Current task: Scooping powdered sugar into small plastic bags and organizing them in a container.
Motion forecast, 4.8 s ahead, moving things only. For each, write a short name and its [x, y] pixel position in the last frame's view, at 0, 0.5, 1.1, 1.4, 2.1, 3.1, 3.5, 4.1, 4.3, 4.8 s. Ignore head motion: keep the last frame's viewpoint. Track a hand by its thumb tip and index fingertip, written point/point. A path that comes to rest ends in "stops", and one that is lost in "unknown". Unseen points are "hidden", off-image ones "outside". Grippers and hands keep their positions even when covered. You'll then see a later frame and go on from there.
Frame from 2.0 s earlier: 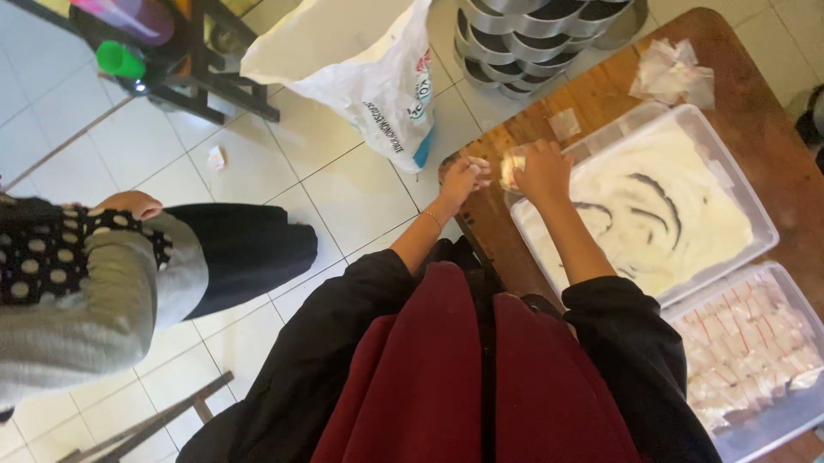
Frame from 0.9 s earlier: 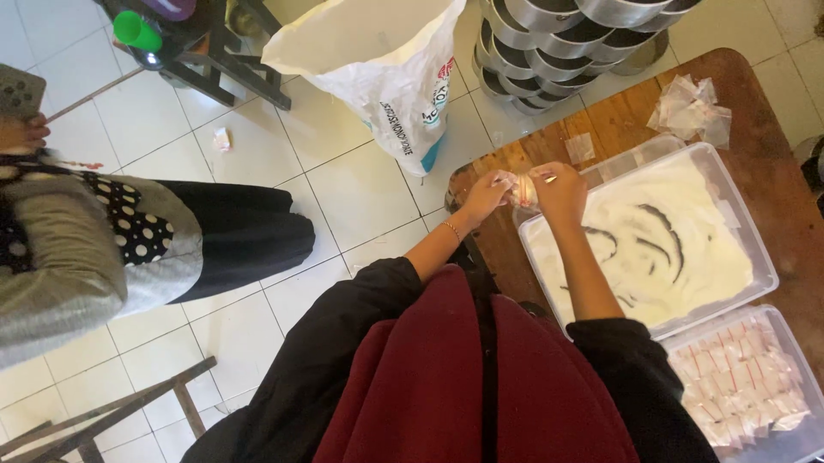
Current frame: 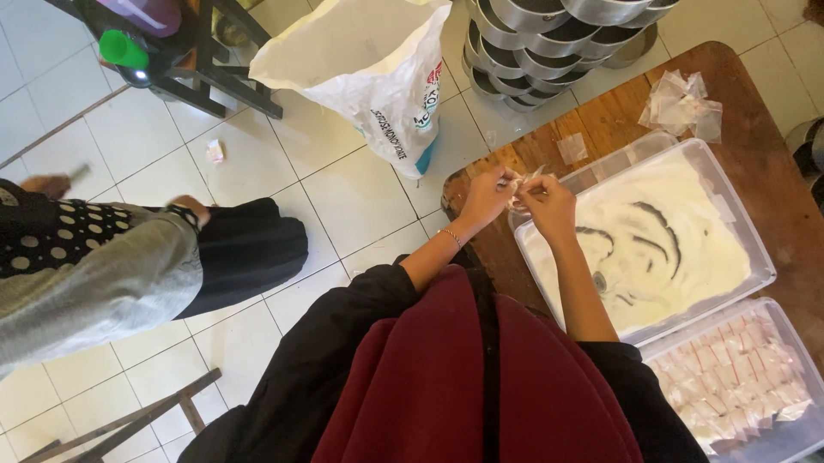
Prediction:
small clear zip bag: [525, 181] [520, 178] [525, 178] [525, 179] [525, 180] [522, 183] [523, 184] [539, 193] [560, 209] [612, 259]
left hand: [516, 182]/[516, 177] [513, 178]/[518, 176] [517, 181]/[521, 178] [514, 183]/[519, 181] [512, 187]/[519, 170] [517, 189]/[521, 185] [517, 187]/[522, 185] [537, 203]/[540, 199] [555, 209]/[555, 208] [606, 261]/[605, 254]
right hand: [522, 191]/[526, 190] [528, 185]/[526, 183] [529, 186]/[528, 183] [525, 188]/[525, 186] [524, 191]/[532, 183] [531, 194]/[530, 187] [529, 193]/[528, 189] [547, 199]/[549, 199] [571, 212]/[572, 214] [621, 272]/[622, 267]

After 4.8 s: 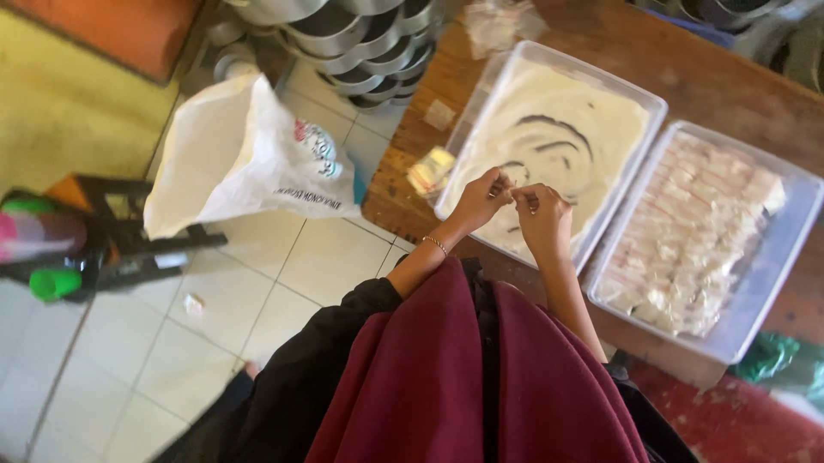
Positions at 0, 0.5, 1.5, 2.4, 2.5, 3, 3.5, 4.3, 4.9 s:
metal spoon: hidden hidden [561, 239] [547, 150] [521, 160] [526, 200] [567, 202] [574, 178] [559, 161]
small clear zip bag: [511, 189] [551, 206] [504, 169] [456, 167] [452, 163] [474, 158] [510, 168] [531, 176] [536, 175]
left hand: [512, 192]/[508, 187] [544, 206]/[537, 199] [501, 166]/[504, 161] [455, 160]/[448, 160] [451, 158]/[444, 159] [477, 156]/[473, 154] [510, 165]/[506, 166] [525, 171]/[523, 170] [529, 164]/[529, 164]
right hand: [520, 195]/[519, 192] [554, 210]/[559, 213] [560, 252]/[558, 241] [570, 141]/[562, 140] [541, 152]/[535, 159] [550, 191]/[538, 194] [625, 200]/[610, 201] [628, 170]/[613, 173] [583, 142]/[584, 141]

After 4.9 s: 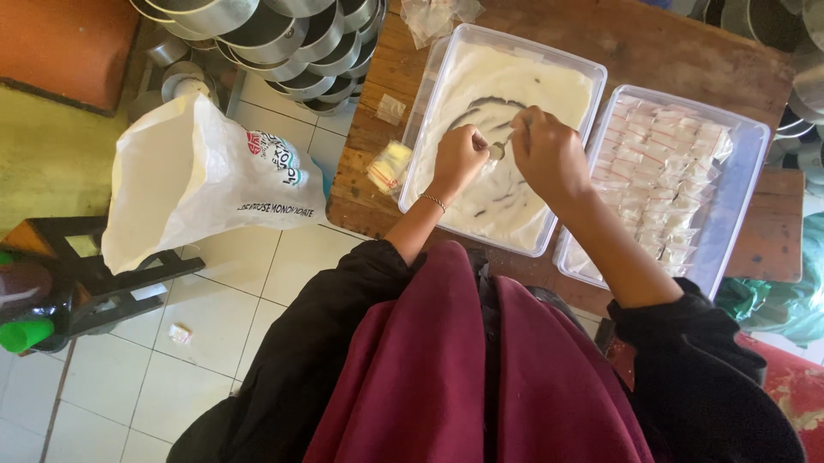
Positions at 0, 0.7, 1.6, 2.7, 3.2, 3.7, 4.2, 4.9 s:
metal spoon: [502, 144] [519, 131] [509, 191] [527, 163] [508, 162] [534, 165] [510, 217] [510, 217]
small clear zip bag: [491, 158] [459, 146] [451, 154] [488, 166] [496, 172] [481, 160] [493, 154] [517, 180]
left hand: [482, 148]/[482, 148] [451, 135]/[451, 138] [452, 152]/[449, 150] [484, 166]/[481, 164] [490, 166]/[486, 165] [479, 156]/[474, 155] [500, 148]/[488, 146] [515, 168]/[516, 164]
right hand: [523, 121]/[525, 120] [557, 121]/[551, 122] [556, 179]/[544, 181] [577, 145]/[566, 151] [523, 149]/[525, 146] [574, 166]/[567, 166] [524, 236]/[532, 239] [535, 171]/[537, 171]

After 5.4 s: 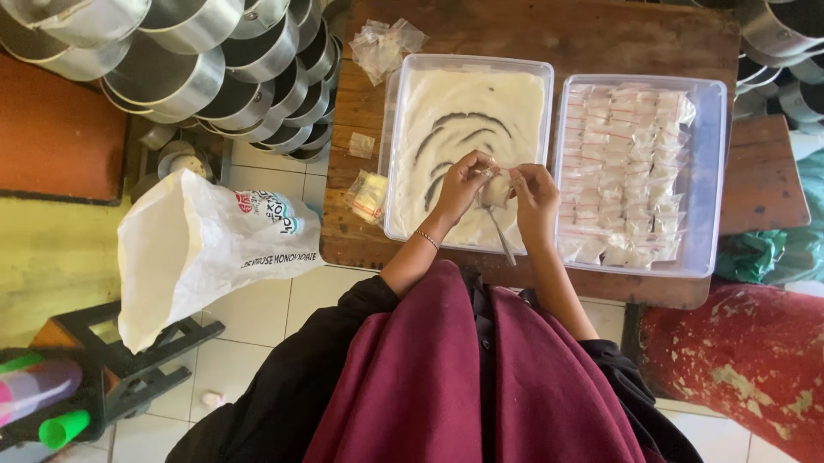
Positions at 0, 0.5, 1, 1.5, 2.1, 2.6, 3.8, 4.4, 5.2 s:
small clear zip bag: [497, 185] [510, 191] [530, 197] [595, 196] [682, 138] [678, 116] [684, 99] stops
left hand: [495, 171]/[494, 168] [509, 177]/[510, 175] [538, 182]/[541, 183] [610, 188]/[604, 186] [644, 170]/[645, 166] [644, 164]/[647, 162] [518, 139]/[524, 141] [364, 207]/[372, 203] [337, 230]/[346, 222]
right hand: [515, 172]/[515, 172] [526, 178]/[524, 180] [550, 191]/[552, 190] [641, 183]/[641, 185] [728, 122]/[734, 126] [706, 103]/[720, 102] [553, 120]/[561, 96] [386, 195]/[377, 186] [347, 211]/[349, 193]

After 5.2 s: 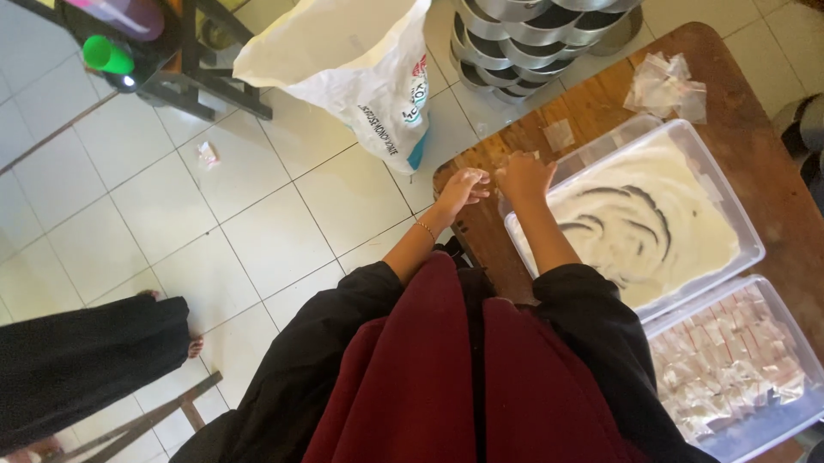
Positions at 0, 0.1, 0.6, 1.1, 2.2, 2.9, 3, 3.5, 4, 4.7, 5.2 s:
metal spoon: [562, 289] [562, 289] [562, 289] [562, 289] [562, 289] [570, 279] [592, 277] [607, 294] [569, 270] [608, 272] [627, 255]
small clear zip bag: hidden hidden [502, 179] [550, 184] [634, 271] [608, 235] [606, 234] [600, 224] [594, 215] [609, 228] [616, 231]
left hand: [476, 174]/[486, 175] [475, 173]/[485, 173] [493, 169]/[497, 167] [529, 184]/[535, 186] [634, 281]/[650, 273] [611, 239]/[613, 235] [611, 232]/[612, 229] [601, 221]/[608, 221] [597, 216]/[600, 214] [610, 226]/[611, 224] [611, 230]/[615, 229]
right hand: [501, 171]/[517, 160] [505, 167]/[517, 164] [508, 173]/[515, 172] [537, 196]/[547, 198] [624, 280]/[625, 281] [581, 304]/[576, 296] [598, 305]/[595, 299] [660, 335]/[643, 323] [610, 284]/[592, 275] [689, 315]/[668, 307] [714, 297]/[691, 289]

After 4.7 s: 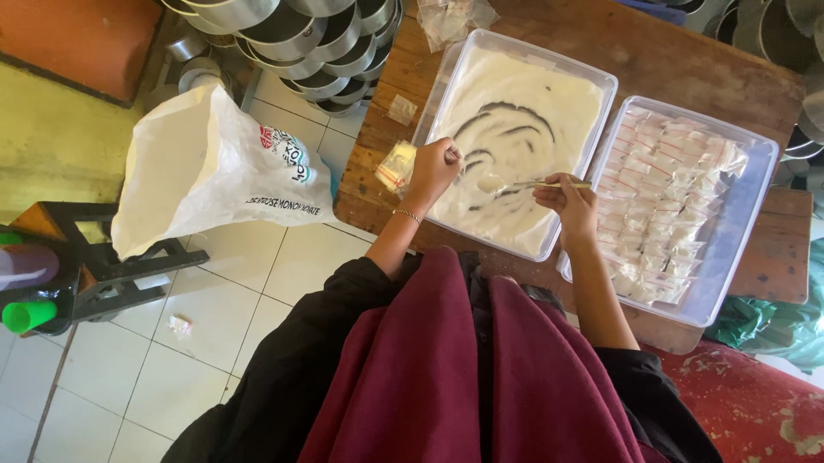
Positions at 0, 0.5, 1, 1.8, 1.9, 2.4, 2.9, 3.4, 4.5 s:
metal spoon: [518, 185] [515, 162] [504, 155] [498, 148] [498, 148] [528, 163] [486, 204] [516, 187] [517, 150]
small clear zip bag: [458, 161] [468, 158] [475, 159] [490, 154] [490, 154] [452, 146] [457, 152] [463, 151] [486, 158]
left hand: [458, 159]/[457, 157] [465, 160]/[466, 157] [474, 163]/[471, 157] [493, 159]/[489, 151] [493, 158]/[488, 152] [455, 141]/[453, 139] [455, 144]/[452, 141] [462, 148]/[461, 145] [485, 153]/[481, 150]
right hand: [567, 175]/[551, 180] [562, 149]/[545, 156] [533, 138]/[521, 143] [502, 147]/[499, 145] [503, 147]/[498, 147] [571, 157]/[549, 164] [514, 190]/[497, 199] [575, 173]/[551, 181] [557, 128]/[542, 138]

